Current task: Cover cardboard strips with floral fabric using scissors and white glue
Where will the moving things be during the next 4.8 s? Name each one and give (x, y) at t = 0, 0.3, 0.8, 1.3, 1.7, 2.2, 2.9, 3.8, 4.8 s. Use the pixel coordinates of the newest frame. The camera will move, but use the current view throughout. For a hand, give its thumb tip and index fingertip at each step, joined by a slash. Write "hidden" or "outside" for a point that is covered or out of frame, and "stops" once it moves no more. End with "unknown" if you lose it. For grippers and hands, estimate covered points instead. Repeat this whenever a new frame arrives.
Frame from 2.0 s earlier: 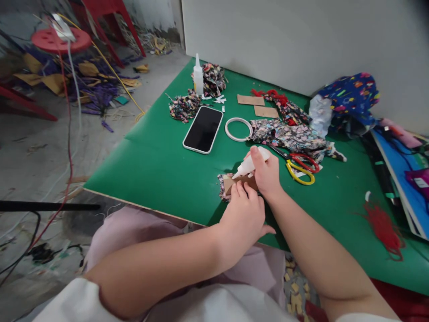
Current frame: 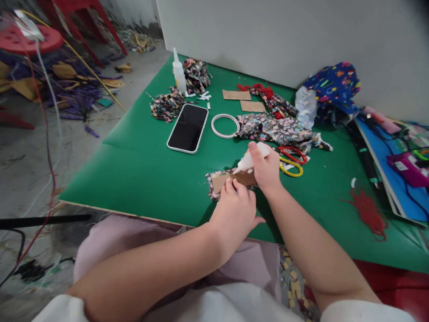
small white glue bottle: (251, 157) (254, 157) (261, 157) (263, 157) (266, 155) (268, 155) (266, 156) (265, 157) (244, 160)
right hand: (250, 144)/(249, 157) (253, 143)/(252, 157) (263, 143)/(261, 157) (267, 142)/(264, 155) (267, 142)/(268, 157) (270, 141)/(272, 156) (264, 144)/(268, 158) (263, 144)/(268, 158) (233, 152)/(240, 162)

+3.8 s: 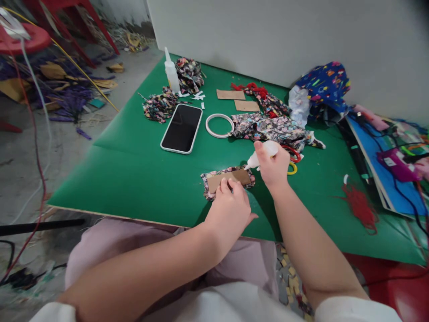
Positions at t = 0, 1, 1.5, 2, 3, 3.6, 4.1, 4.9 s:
small white glue bottle: (259, 156) (238, 159) (229, 161) (221, 163) (220, 164) (221, 164) (224, 163) (228, 163)
cardboard strip with floral fabric backing: (227, 180) (222, 181) (219, 183) stops
left hand: (252, 214)/(239, 183) (253, 216)/(239, 186) (259, 226)/(240, 191) (259, 228)/(240, 194) stops
right hand: (256, 143)/(262, 157) (226, 152)/(235, 161) (216, 156)/(225, 164) (204, 163)/(215, 166) (202, 165)/(214, 168) (203, 164)/(216, 168) (204, 164)/(219, 168) (209, 161)/(223, 168)

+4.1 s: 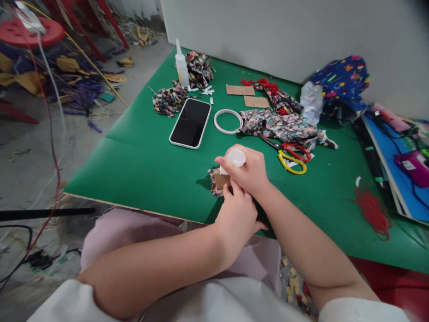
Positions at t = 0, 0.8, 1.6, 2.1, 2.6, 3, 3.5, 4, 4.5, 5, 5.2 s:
small white glue bottle: (233, 159) (237, 159) (245, 158) (276, 153) (274, 153) (274, 154) (273, 153) (268, 154) (262, 154) (251, 158) (242, 160)
cardboard strip with floral fabric backing: (223, 181) (223, 180) (226, 179) (234, 176) (234, 176) (234, 177) (233, 176) (234, 177) (234, 176) (229, 178) (227, 179)
left hand: (265, 225)/(247, 194) (265, 225)/(248, 192) (265, 224)/(246, 186) (264, 224)/(247, 181) (265, 222)/(249, 181) (264, 222)/(249, 181) (264, 221)/(249, 181) (265, 221)/(250, 181) (264, 222)/(249, 182) (264, 223)/(249, 183) (264, 223)/(248, 188)
right hand: (214, 159)/(227, 164) (218, 156)/(232, 164) (228, 155)/(241, 163) (280, 139)/(275, 151) (273, 141)/(273, 155) (273, 141)/(274, 155) (272, 140)/(274, 155) (264, 142)/(268, 155) (253, 145)/(259, 156) (238, 151)/(246, 159) (228, 156)/(237, 162)

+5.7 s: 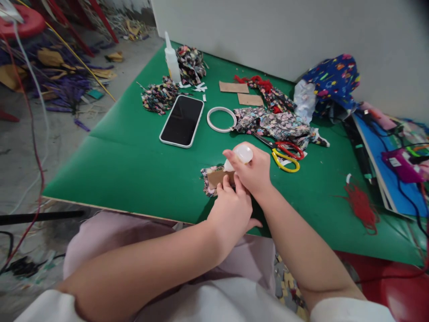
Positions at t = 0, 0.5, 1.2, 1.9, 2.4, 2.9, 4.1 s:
small white glue bottle: (239, 157) (253, 155) (268, 151) (247, 156) (222, 159) (233, 154) (221, 161)
left hand: (259, 223)/(243, 185) (259, 223)/(243, 182) (258, 223)/(243, 181) (258, 224)/(244, 182) (258, 224)/(241, 194) (258, 224)/(242, 186) (258, 225)/(240, 192)
right hand: (224, 152)/(234, 161) (242, 147)/(251, 158) (261, 140)/(267, 154) (234, 149)/(242, 157) (202, 161)/(216, 163) (219, 147)/(229, 156) (204, 160)/(213, 162)

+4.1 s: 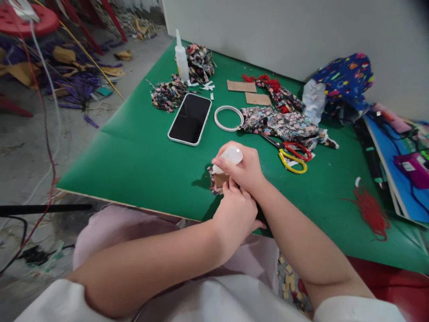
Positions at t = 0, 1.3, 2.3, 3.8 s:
small white glue bottle: (229, 159) (254, 134) stops
cardboard strip with floral fabric backing: (222, 180) (234, 175) stops
left hand: (263, 225)/(246, 191) (268, 219)/(248, 181) (265, 215)/(248, 181) (261, 208)/(246, 182)
right hand: (212, 158)/(221, 160) (247, 147)/(252, 124) (255, 160)/(251, 162) (257, 162)/(254, 166)

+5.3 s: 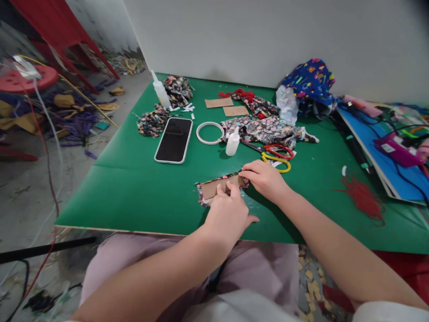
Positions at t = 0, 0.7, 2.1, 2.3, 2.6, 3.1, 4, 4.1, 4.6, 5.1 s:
left hand: (254, 217)/(237, 190) (255, 219)/(236, 190) (230, 201)/(227, 192) (201, 179)/(204, 169) (201, 181)/(203, 181) (202, 189)/(202, 189) (211, 198)/(208, 191) (216, 197)/(213, 181) (220, 198)/(215, 181) (216, 196)/(216, 183)
right hand: (247, 176)/(239, 177) (242, 175)/(229, 172) (235, 188)/(226, 176) (234, 187)/(224, 171) (234, 187)/(223, 172) (233, 187)/(223, 175) (233, 186)/(224, 180) stops

